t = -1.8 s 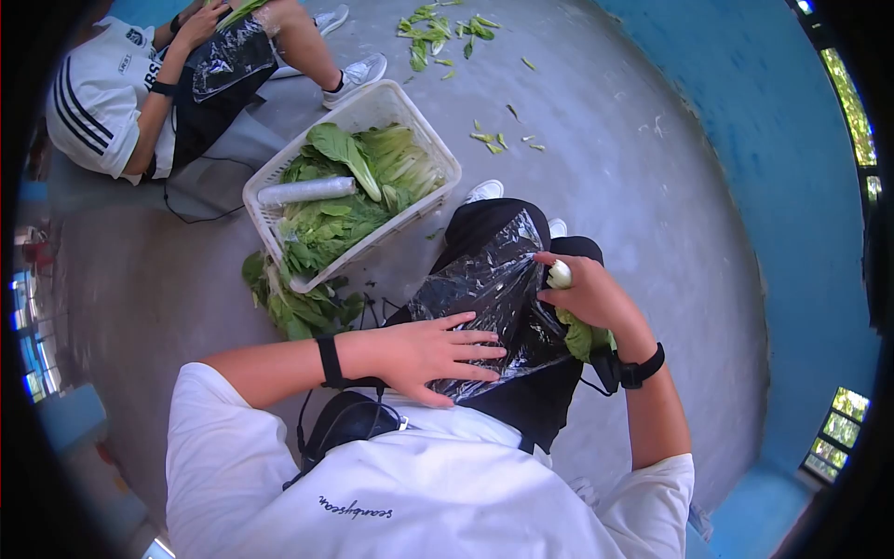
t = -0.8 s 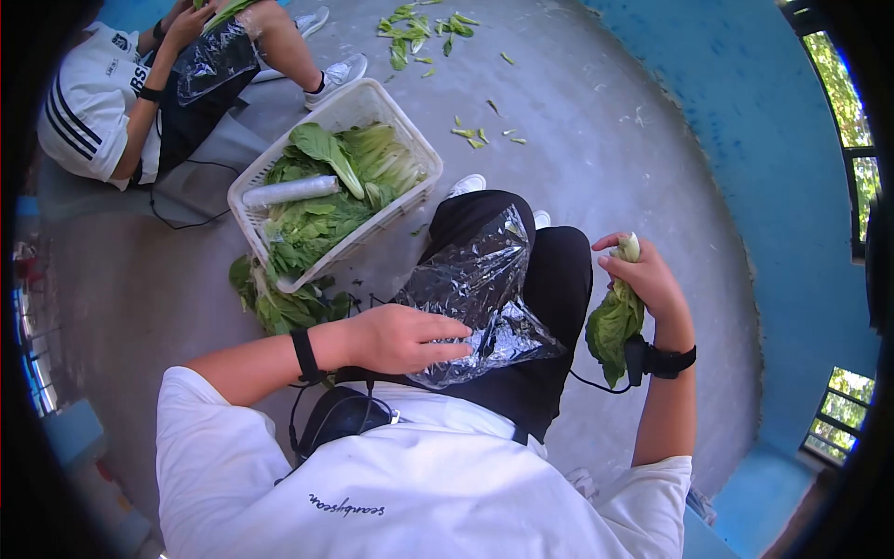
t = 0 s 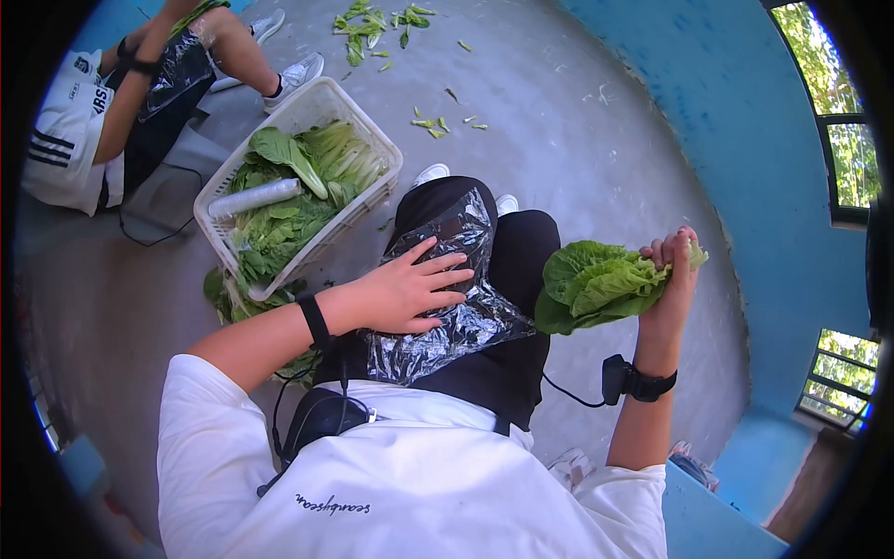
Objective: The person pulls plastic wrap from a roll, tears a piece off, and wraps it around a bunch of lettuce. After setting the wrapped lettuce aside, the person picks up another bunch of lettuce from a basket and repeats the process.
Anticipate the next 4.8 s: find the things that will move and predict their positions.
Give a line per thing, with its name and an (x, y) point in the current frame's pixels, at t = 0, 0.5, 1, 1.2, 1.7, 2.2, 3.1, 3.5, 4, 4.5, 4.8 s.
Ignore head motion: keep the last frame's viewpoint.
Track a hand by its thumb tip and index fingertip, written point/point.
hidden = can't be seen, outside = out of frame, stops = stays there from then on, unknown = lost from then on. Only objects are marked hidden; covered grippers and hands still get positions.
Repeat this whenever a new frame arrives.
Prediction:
bunch of green lettuce: (608, 282) (521, 307) (487, 294) (486, 295) (481, 289) (513, 287) (460, 271) (455, 267) (452, 266) stops
sheet of clear plastic wrap: (447, 296) (436, 295) (418, 298) (410, 301) (412, 303) (430, 293) (404, 310) (405, 306) stops
left hand: (435, 324)/(463, 299) (440, 333)/(472, 308) (421, 326)/(444, 296) (437, 254)/(424, 215) (446, 249)/(447, 229) (436, 239)/(448, 228) (433, 277)/(446, 250) (443, 252)/(455, 223) (440, 243)/(448, 224) (436, 242)/(444, 221) (433, 246)/(443, 222)
right hand: (681, 231)/(678, 232) (503, 217)/(503, 219) (468, 227)/(460, 225) (473, 223)/(459, 220) (469, 222)/(452, 213) (507, 219)/(487, 204) (424, 224)/(417, 202) (411, 231)/(408, 199) (421, 211)/(413, 183) (425, 214)/(413, 194) (437, 204)/(424, 190)

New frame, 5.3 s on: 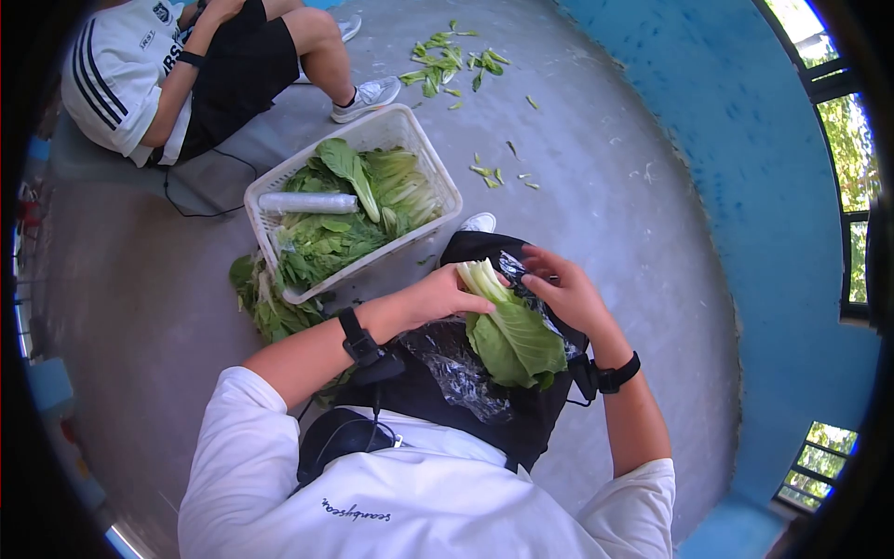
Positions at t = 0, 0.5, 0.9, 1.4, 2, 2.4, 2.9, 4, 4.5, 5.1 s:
bunch of green lettuce: (508, 327) (509, 323) (509, 319) (503, 317) (490, 310) (496, 313) (507, 318) (499, 305) (519, 304) (514, 305)
left hand: (492, 310)/(507, 287) (490, 304)/(507, 272) (489, 301)/(501, 261) (490, 297)/(494, 284) (487, 285)/(492, 280) (491, 287)/(493, 281) (490, 290)/(502, 262) (497, 301)/(500, 252) (477, 304)/(488, 261) (483, 302)/(494, 275)
right hand: (527, 279)/(525, 260) (532, 279)/(537, 287) (532, 274)/(535, 276) (518, 297)/(522, 291) (500, 322)/(498, 298) (514, 322)/(517, 293) (539, 269)/(535, 273) (480, 325)/(508, 272) (515, 311)/(527, 274) (502, 313)/(516, 279)

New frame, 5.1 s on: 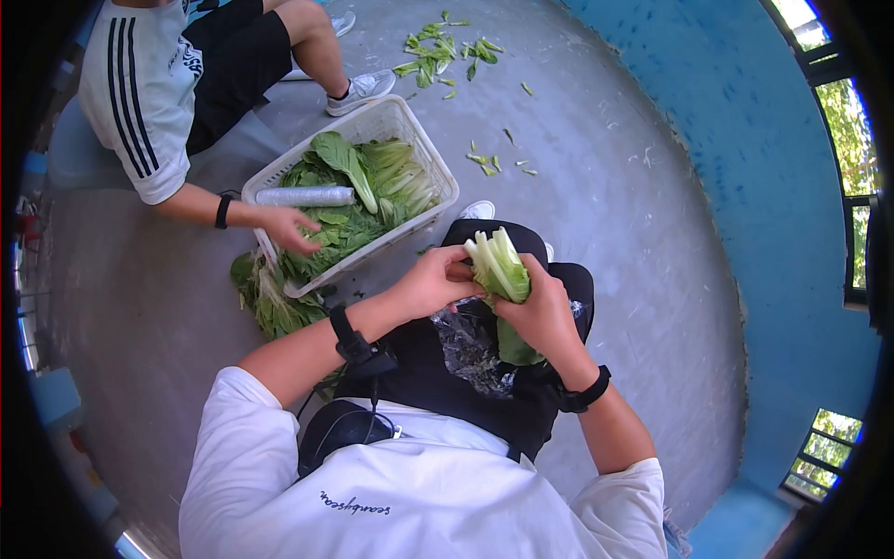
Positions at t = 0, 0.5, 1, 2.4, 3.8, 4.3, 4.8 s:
bunch of green lettuce: (508, 289) (556, 286) (616, 291) (627, 345) (506, 321) stops
sheet of clear plastic wrap: (476, 334) (482, 310) (500, 304) (491, 317) (459, 307) (460, 321) (457, 321)
left hand: (478, 287)/(488, 260) (466, 274)/(474, 237) (478, 277)/(487, 233) (489, 342)/(523, 317) (460, 380)/(476, 346) (454, 358)/(464, 334) (460, 347)/(473, 272)
right hand: (497, 298)/(511, 263) (544, 284)/(552, 252) (607, 287)/(614, 264) (613, 347)/(621, 322) (494, 312)/(498, 287) stops

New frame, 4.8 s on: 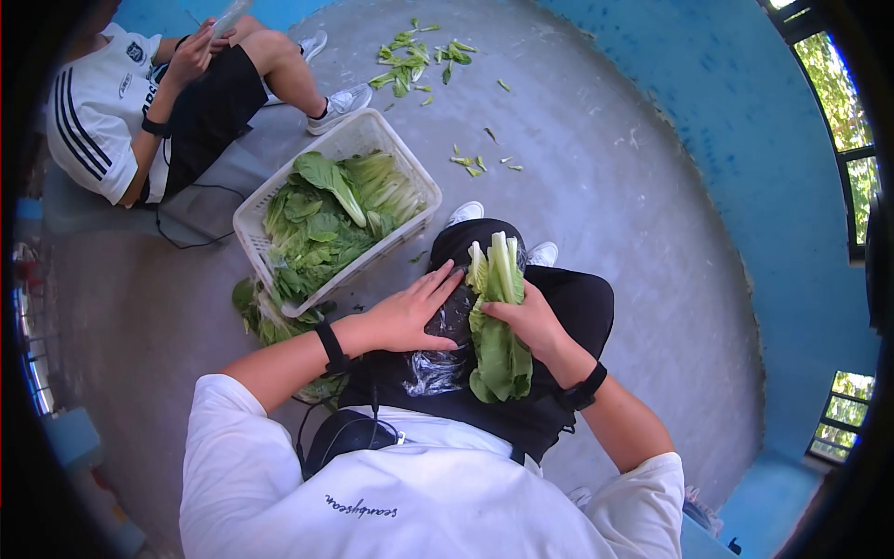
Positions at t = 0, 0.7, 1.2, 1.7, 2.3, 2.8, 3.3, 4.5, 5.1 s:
bunch of green lettuce: (500, 317) (573, 329) (572, 347) (571, 346) (508, 314) (502, 314) (502, 314) (510, 318) (511, 319)
sheet of clear plastic wrap: (446, 321) (473, 299) (476, 288) (463, 318) (442, 327) (438, 335) (445, 338) stops
small narrow lettuce leaf: hidden hidden hidden hidden hidden hidden (474, 299) (466, 194) (462, 150)
left hand: (452, 348)/(458, 270) (456, 313)/(442, 233) (472, 330)/(485, 270) (463, 357)/(499, 316) (460, 361)/(476, 329) (461, 319)/(473, 262) (471, 328)/(480, 275) (457, 192)/(456, 174) (465, 274)/(466, 269)
right hand: (485, 305)/(486, 282) (562, 326)/(562, 299) (557, 347)/(559, 315) (555, 349)/(556, 313) (494, 304)/(490, 284) (484, 307)/(485, 278) (481, 305)/(485, 278) (493, 313)/(491, 291) (492, 313)/(492, 292)

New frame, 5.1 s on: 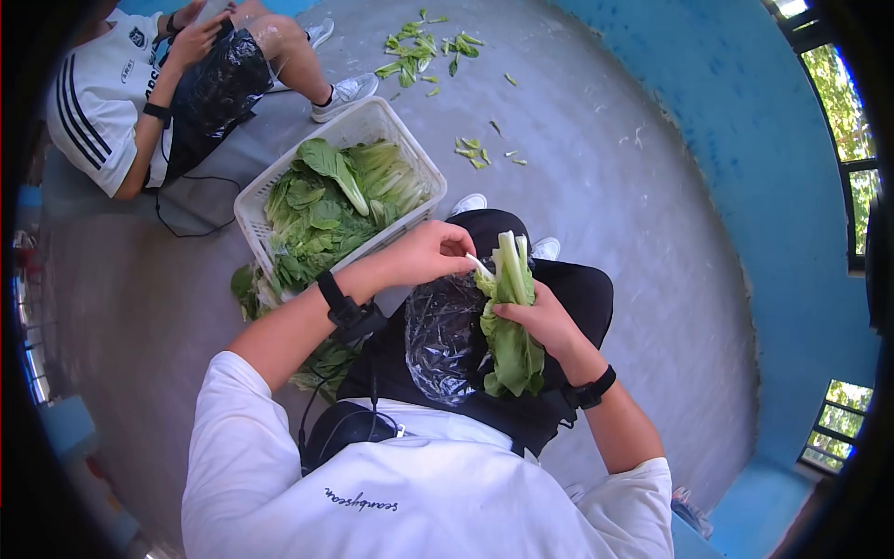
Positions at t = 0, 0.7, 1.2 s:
small lettuce leaf with white stem: (483, 278) (477, 103) (476, 112)
left hand: (470, 268)/(471, 262) (456, 209)/(463, 183) (446, 290)/(445, 275)

